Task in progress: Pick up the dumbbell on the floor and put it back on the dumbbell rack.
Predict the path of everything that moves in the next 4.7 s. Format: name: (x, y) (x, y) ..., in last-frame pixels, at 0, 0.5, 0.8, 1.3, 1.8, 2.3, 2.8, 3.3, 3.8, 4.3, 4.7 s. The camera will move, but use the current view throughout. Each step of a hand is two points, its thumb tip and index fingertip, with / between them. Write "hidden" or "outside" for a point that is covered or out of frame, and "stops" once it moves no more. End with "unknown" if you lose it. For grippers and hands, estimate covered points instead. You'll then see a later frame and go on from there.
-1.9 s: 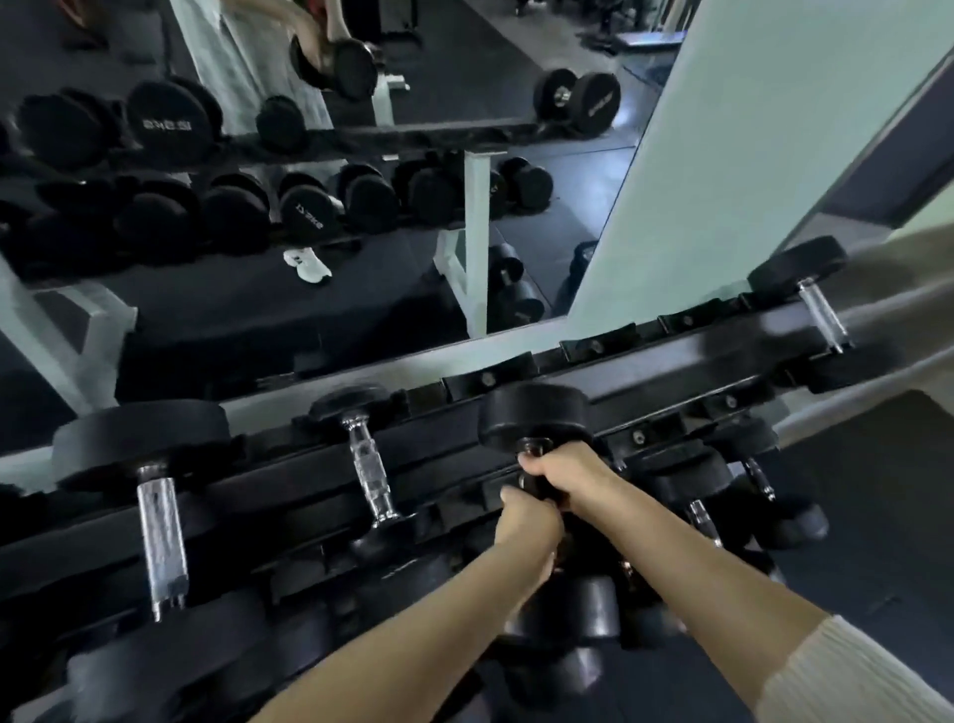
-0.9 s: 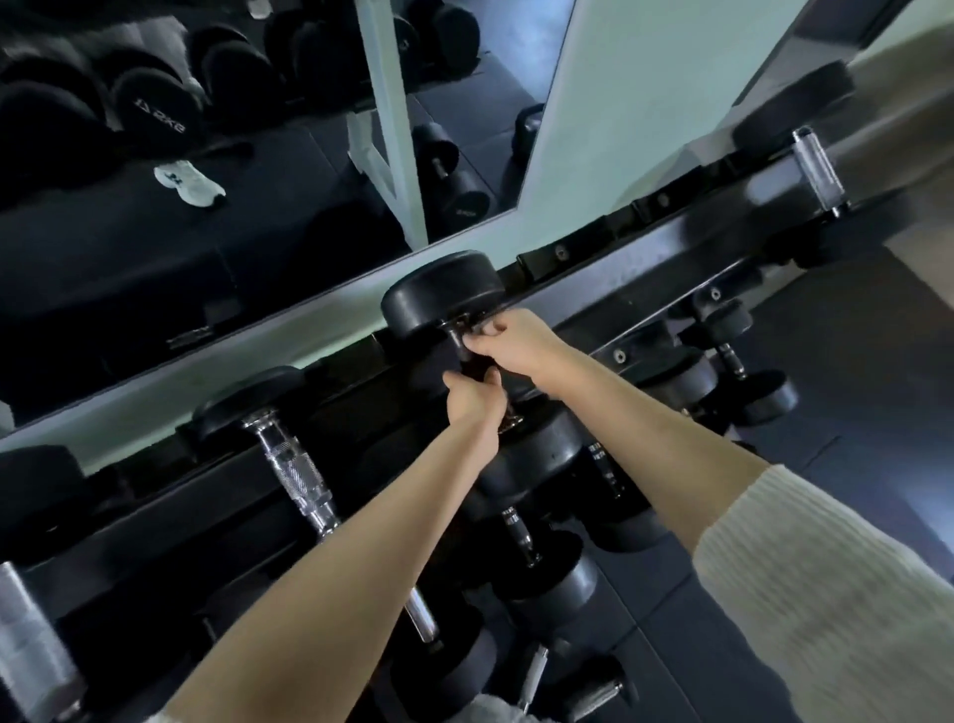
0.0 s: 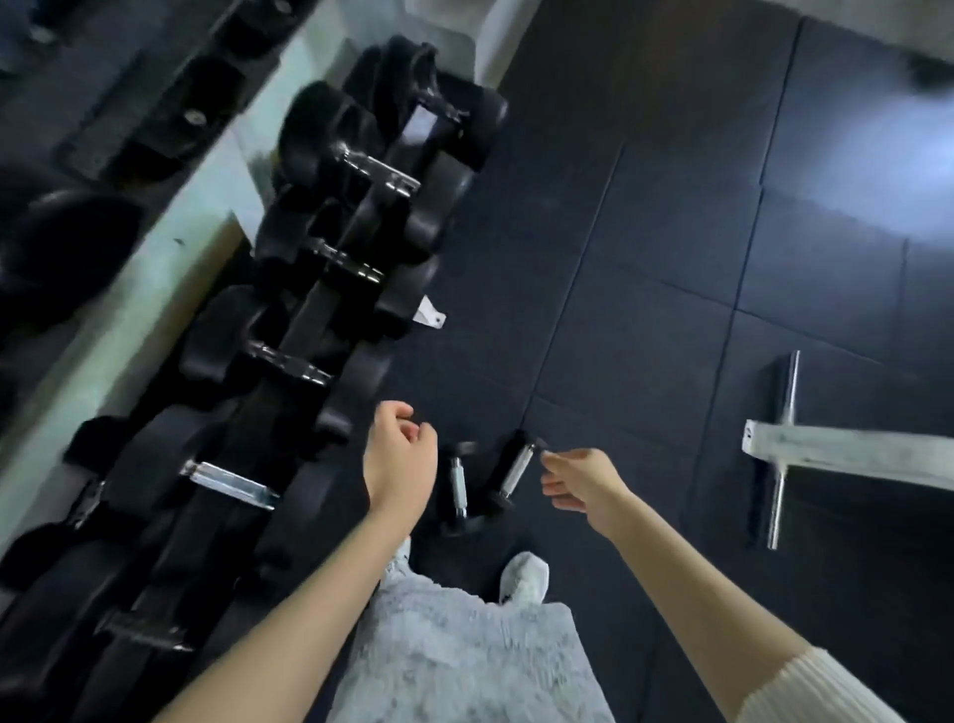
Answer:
small black dumbbell with straight chrome handle: (516, 470) (516, 470) (518, 469) (522, 470) (546, 419) (500, 237) (423, 71) (238, 24) (104, 37) (111, 67) (109, 64)
left hand: (422, 425)/(413, 409) (509, 477)/(503, 481) (518, 475)/(503, 463) (527, 474)/(508, 470) (554, 437)/(520, 429) (525, 237)/(468, 268) (456, 36)/(452, 104) outside/(234, 16) outside/(102, 36) (97, 23)/(97, 59) (66, 15)/(72, 53)
right hand: (542, 458)/(542, 471) (549, 479)/(551, 502) (525, 455)/(527, 469) (526, 444)/(522, 453) (554, 375)/(547, 389) (491, 152)/(484, 168) outside/(373, 10) outside outside/(41, 2) (21, 20)/(55, 51) outside

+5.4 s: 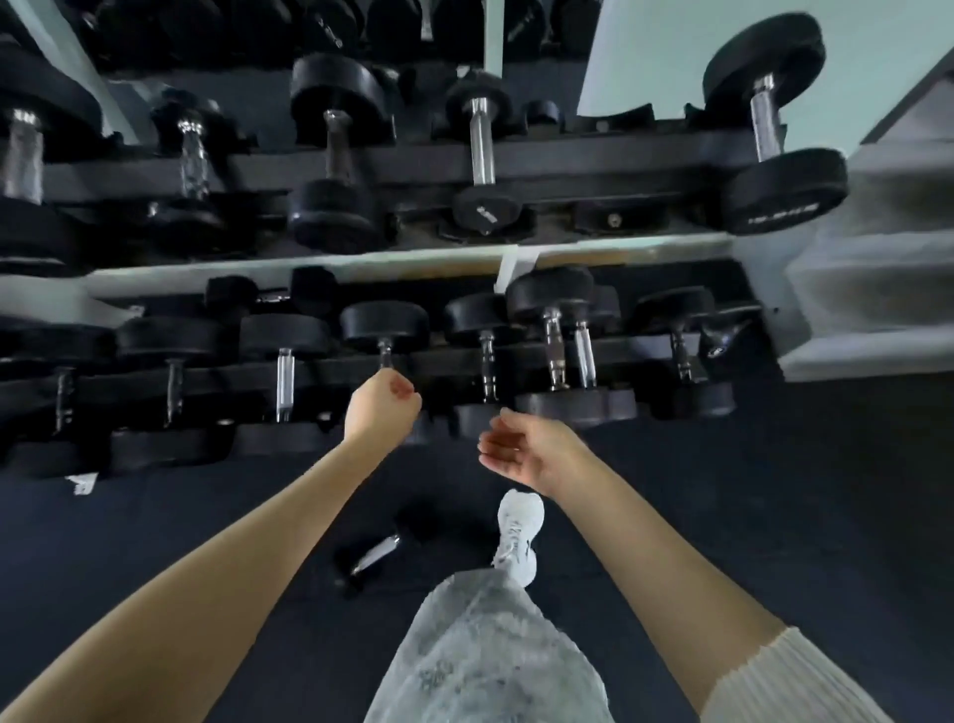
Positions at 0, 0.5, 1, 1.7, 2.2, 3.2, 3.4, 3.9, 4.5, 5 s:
medium black dumbbell with straight chrome handle: (376, 555) (376, 555) (376, 555) (377, 555) (376, 598) (557, 315) (578, 237) (631, 147) (633, 137) (621, 148)
left hand: (410, 393)/(414, 389) (328, 551)/(332, 553) (326, 561)/(323, 561) (385, 557)/(371, 557) (386, 600)/(361, 604) (569, 322)/(545, 326) (588, 243)/(574, 245) (641, 136)/(625, 155) (638, 129)/(626, 143) (627, 132)/(616, 155)
right hand: (497, 419)/(493, 431) (422, 576)/(419, 583) (375, 584)/(372, 588) (388, 533)/(388, 535) (397, 568)/(393, 574) (581, 262)/(570, 271) (596, 192)/(589, 196) (615, 109)/(617, 123) (609, 112)/(614, 111) (591, 122)/(591, 132)

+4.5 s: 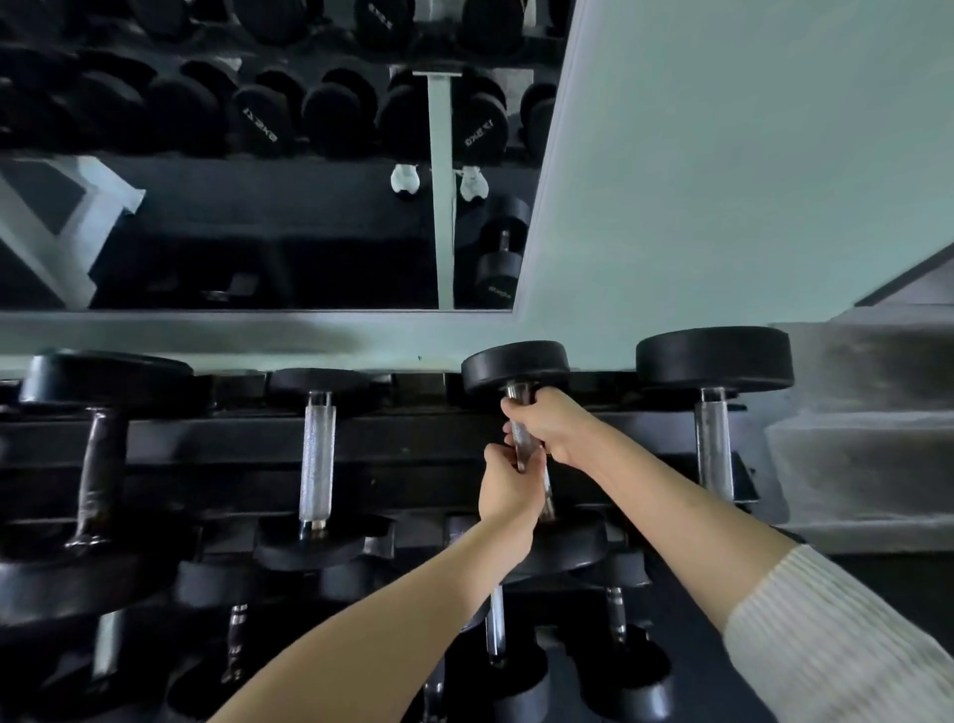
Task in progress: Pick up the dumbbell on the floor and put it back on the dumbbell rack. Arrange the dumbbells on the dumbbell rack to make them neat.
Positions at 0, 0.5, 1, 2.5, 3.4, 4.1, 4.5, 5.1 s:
medium black dumbbell with straight chrome handle: (528, 452) (510, 466) (510, 467) (515, 464) (512, 463) (512, 463) (512, 463) hidden
left hand: (535, 442)/(520, 453) (518, 451)/(507, 464) (533, 492)/(511, 469) (531, 493)/(503, 463) (364, 480)/(359, 472) outside outside outside
right hand: (502, 402)/(506, 410) (475, 420)/(477, 425) (487, 423)/(489, 432) (505, 412)/(495, 421) (532, 450)/(523, 457) (72, 558)/(44, 580) outside outside

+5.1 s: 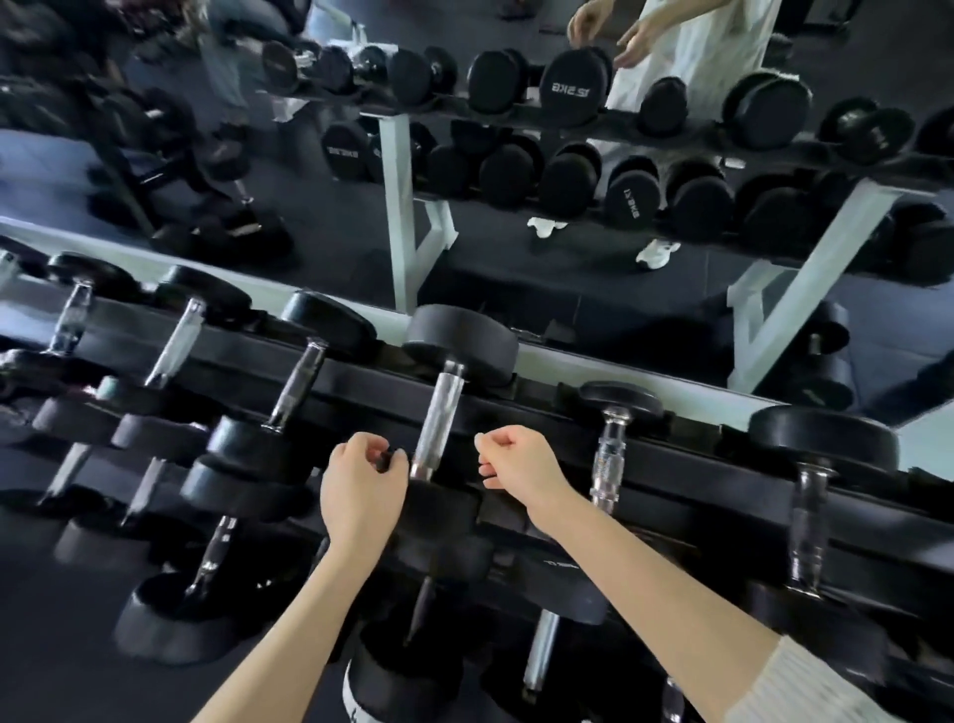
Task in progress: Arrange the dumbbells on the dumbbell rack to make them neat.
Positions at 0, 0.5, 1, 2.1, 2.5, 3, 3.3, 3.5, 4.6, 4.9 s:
left hand: (397, 446)/(387, 445) (322, 440)/(321, 458) (242, 406)/(240, 415) (238, 417)/(238, 428) (207, 412)/(222, 426) (11, 412)/(31, 412) outside outside (25, 353)/(45, 359) (26, 358)/(24, 352)
right hand: (478, 437)/(476, 448) (428, 402)/(450, 410) (293, 369)/(303, 388) (292, 361)/(306, 363) (275, 369)/(307, 365) (62, 394)/(88, 387) outside/(12, 386) outside/(18, 359) (77, 307)/(75, 315) (79, 308)/(86, 317)

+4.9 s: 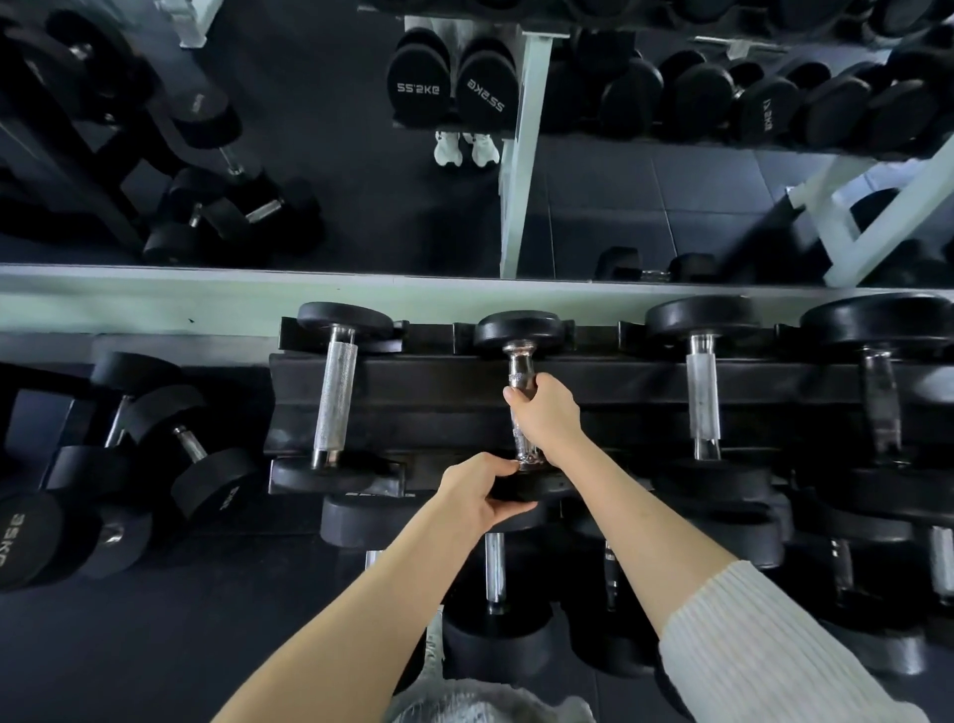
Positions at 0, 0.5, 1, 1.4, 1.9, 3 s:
left hand: (522, 478)/(519, 470) (519, 464)/(516, 477) (253, 416)/(248, 430) (300, 459)/(296, 466) (306, 477)/(303, 474) (297, 466)/(303, 473)
right hand: (507, 386)/(520, 395) (494, 389)/(519, 391) (342, 372)/(366, 379) (330, 360)/(340, 361) (325, 365)/(337, 368) (335, 377)/(374, 366)

